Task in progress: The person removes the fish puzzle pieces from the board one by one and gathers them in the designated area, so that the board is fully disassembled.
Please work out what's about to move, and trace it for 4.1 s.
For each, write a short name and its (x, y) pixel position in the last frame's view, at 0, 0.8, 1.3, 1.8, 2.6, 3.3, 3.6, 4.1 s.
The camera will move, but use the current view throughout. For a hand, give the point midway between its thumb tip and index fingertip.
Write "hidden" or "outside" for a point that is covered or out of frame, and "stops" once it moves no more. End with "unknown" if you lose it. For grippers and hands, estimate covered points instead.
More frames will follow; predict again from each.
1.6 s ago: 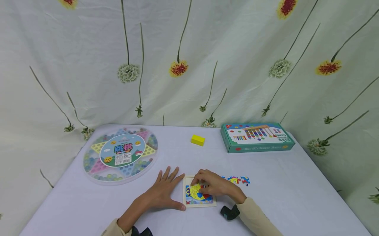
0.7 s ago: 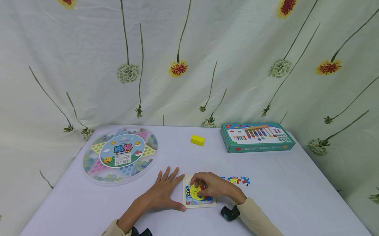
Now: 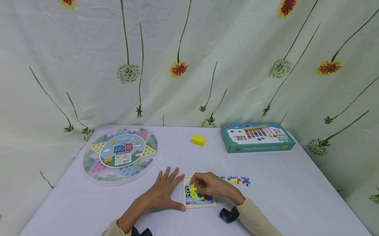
yellow puzzle piece with fish eye: (190, 191) (191, 190) (192, 186) (201, 187) (221, 189) (225, 192) stops
right hand: (185, 188) (186, 187) (189, 184) (196, 185) (216, 188) (221, 190) stops

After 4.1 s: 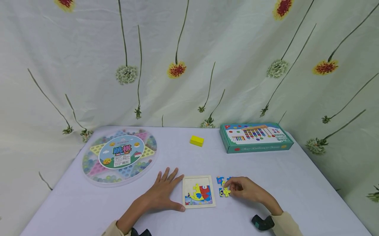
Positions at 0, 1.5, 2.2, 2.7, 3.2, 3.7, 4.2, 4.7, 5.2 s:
right hand: (220, 190) (220, 189) (212, 183) (194, 183) (192, 185) stops

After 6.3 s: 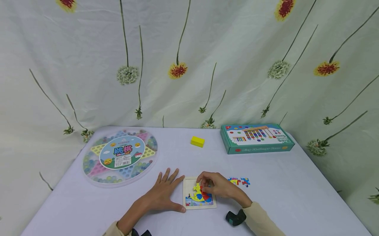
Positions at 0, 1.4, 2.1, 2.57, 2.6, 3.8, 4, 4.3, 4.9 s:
yellow puzzle piece with blue spot: (198, 191) (198, 190) (205, 190) (216, 190) (217, 190) (236, 190) stops
right hand: (191, 186) (192, 184) (199, 184) (210, 185) (210, 185) (229, 185) stops

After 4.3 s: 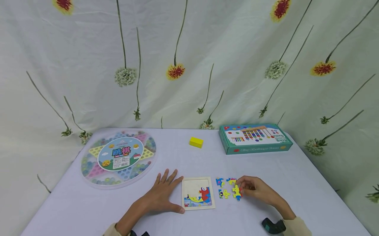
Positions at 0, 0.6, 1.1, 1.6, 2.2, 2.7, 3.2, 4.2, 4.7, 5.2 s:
right hand: (230, 187) (229, 187) (229, 188) (229, 188) (218, 178) (203, 181) (196, 189) stops

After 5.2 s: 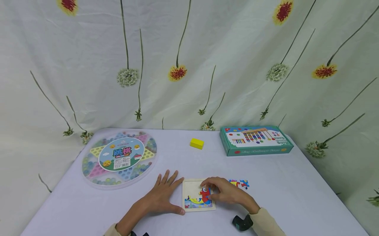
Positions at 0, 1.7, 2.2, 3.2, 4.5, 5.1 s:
red and blue puzzle piece: (205, 193) (205, 191) (206, 191) (228, 189) (250, 194) (249, 195)
right hand: (197, 192) (197, 191) (199, 190) (222, 189) (245, 191) (244, 193)

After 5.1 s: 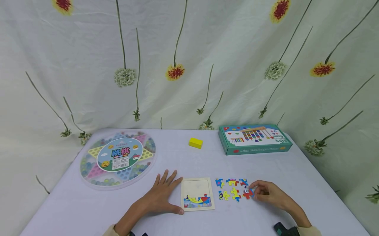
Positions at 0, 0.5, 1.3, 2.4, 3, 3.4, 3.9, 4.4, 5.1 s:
right hand: (243, 192) (243, 192) (240, 188) (188, 185) (183, 196) stops

